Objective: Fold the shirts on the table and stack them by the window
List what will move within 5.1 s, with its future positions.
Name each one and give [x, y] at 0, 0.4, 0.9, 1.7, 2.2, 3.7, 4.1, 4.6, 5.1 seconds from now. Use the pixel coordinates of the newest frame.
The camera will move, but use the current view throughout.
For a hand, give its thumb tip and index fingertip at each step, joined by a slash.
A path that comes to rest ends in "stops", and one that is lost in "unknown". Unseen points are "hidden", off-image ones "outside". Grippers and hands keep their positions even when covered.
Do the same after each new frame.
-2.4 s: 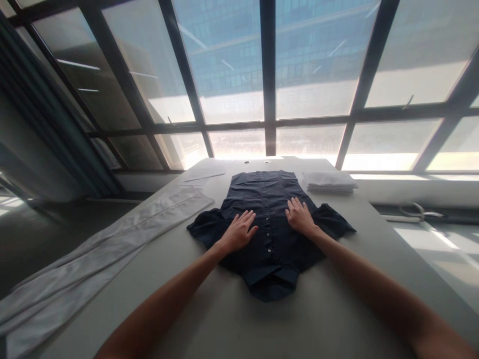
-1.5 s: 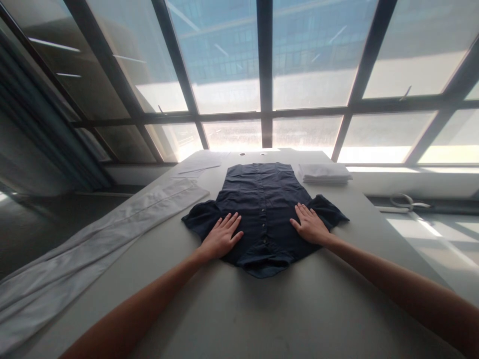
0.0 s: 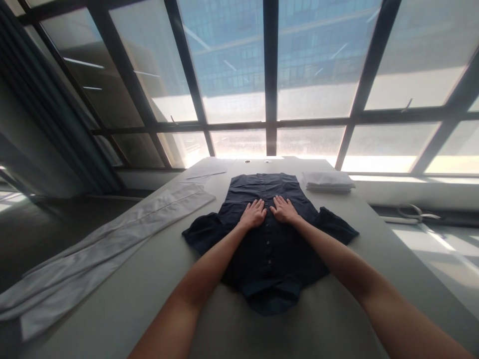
left hand: [266, 210]/[265, 202] [267, 210]/[266, 202] [239, 203]/[236, 197] [267, 206]/[267, 198] [269, 214]/[268, 205] [266, 201]/[265, 194] [263, 211]/[263, 202] [263, 196]/[265, 190] [251, 188]/[250, 183]
right hand: [270, 207]/[273, 198] [289, 200]/[294, 193] [289, 201]/[293, 193] [269, 205]/[270, 197] [269, 213]/[269, 204] [268, 198]/[270, 191] [268, 207]/[268, 198] [266, 195]/[265, 188] [278, 186]/[280, 181]

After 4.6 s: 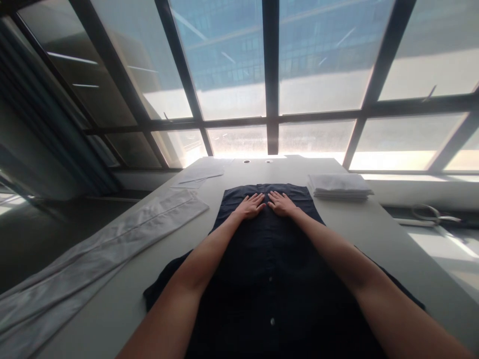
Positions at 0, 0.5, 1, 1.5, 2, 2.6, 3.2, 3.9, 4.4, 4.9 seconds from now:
left hand: [265, 205]/[267, 197] [251, 194]/[250, 188] [246, 192]/[243, 187] [266, 200]/[267, 193] [246, 200]/[244, 191] [221, 301]/[229, 269] [225, 268]/[231, 248] [183, 250]/[180, 243] [182, 255]/[180, 255] [212, 251]/[219, 241]
right hand: [268, 203]/[267, 194] [282, 192]/[284, 185] [285, 190]/[286, 184] [267, 200]/[267, 193] [285, 194]/[287, 187] [308, 283]/[302, 255] [303, 257]/[301, 236] [314, 251]/[311, 234] stops

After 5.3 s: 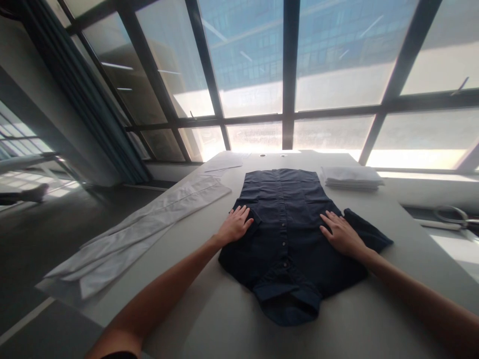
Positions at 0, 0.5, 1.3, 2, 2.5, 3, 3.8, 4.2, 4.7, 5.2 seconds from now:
right hand: [321, 227]/[320, 216] [339, 209]/[335, 201] [358, 218]/[355, 213] [323, 222]/[320, 210] [318, 222]/[315, 210] [307, 235]/[302, 220] [309, 241]/[302, 222] [321, 219]/[319, 202] [310, 237]/[309, 220] [322, 221]/[324, 210]

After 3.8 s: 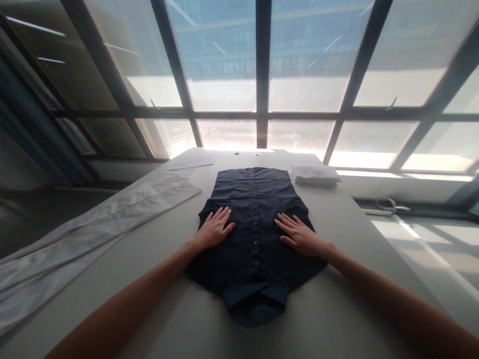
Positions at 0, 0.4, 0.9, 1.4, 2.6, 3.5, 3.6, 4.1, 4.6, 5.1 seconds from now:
right hand: [279, 238]/[274, 221] [290, 216]/[289, 201] [281, 234]/[281, 218] [292, 218]/[293, 207] [279, 235]/[273, 219] [280, 232]/[279, 216] [280, 230]/[279, 214] [277, 220]/[275, 208] stops

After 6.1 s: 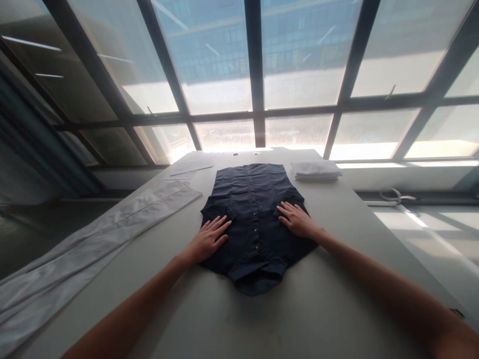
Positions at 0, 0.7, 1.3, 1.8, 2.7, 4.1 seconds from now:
dark navy button-up shirt: [254, 214] [254, 214] [254, 214] [254, 214] [255, 204] [253, 212]
left hand: [228, 236]/[232, 222] [234, 231]/[239, 218] [245, 269]/[259, 246] [237, 283]/[256, 257] [239, 253]/[248, 239] [252, 252]/[265, 236]
right hand: [279, 218]/[276, 207] [279, 215]/[279, 204] [275, 223]/[275, 210] [278, 240]/[270, 234] [267, 220]/[268, 220] [251, 254]/[235, 232]

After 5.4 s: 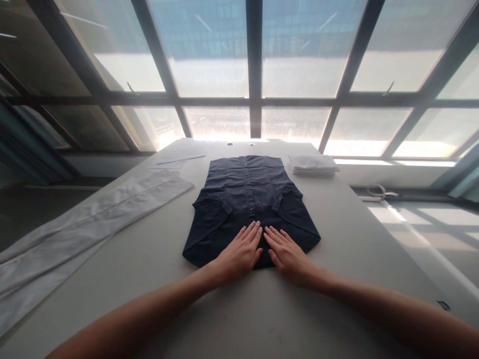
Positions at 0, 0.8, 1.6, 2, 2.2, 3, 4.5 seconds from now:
left hand: [261, 248]/[264, 228] [267, 267]/[268, 230] [248, 267]/[246, 232] [268, 248]/[270, 224] [269, 242]/[274, 223] [269, 242]/[268, 216] [273, 272]/[283, 249]
right hand: [269, 251]/[262, 233] [272, 253]/[262, 232] [271, 272]/[265, 242] [296, 217]/[291, 207] [306, 207]/[303, 201] [292, 208]/[285, 199] [263, 207]/[260, 195]

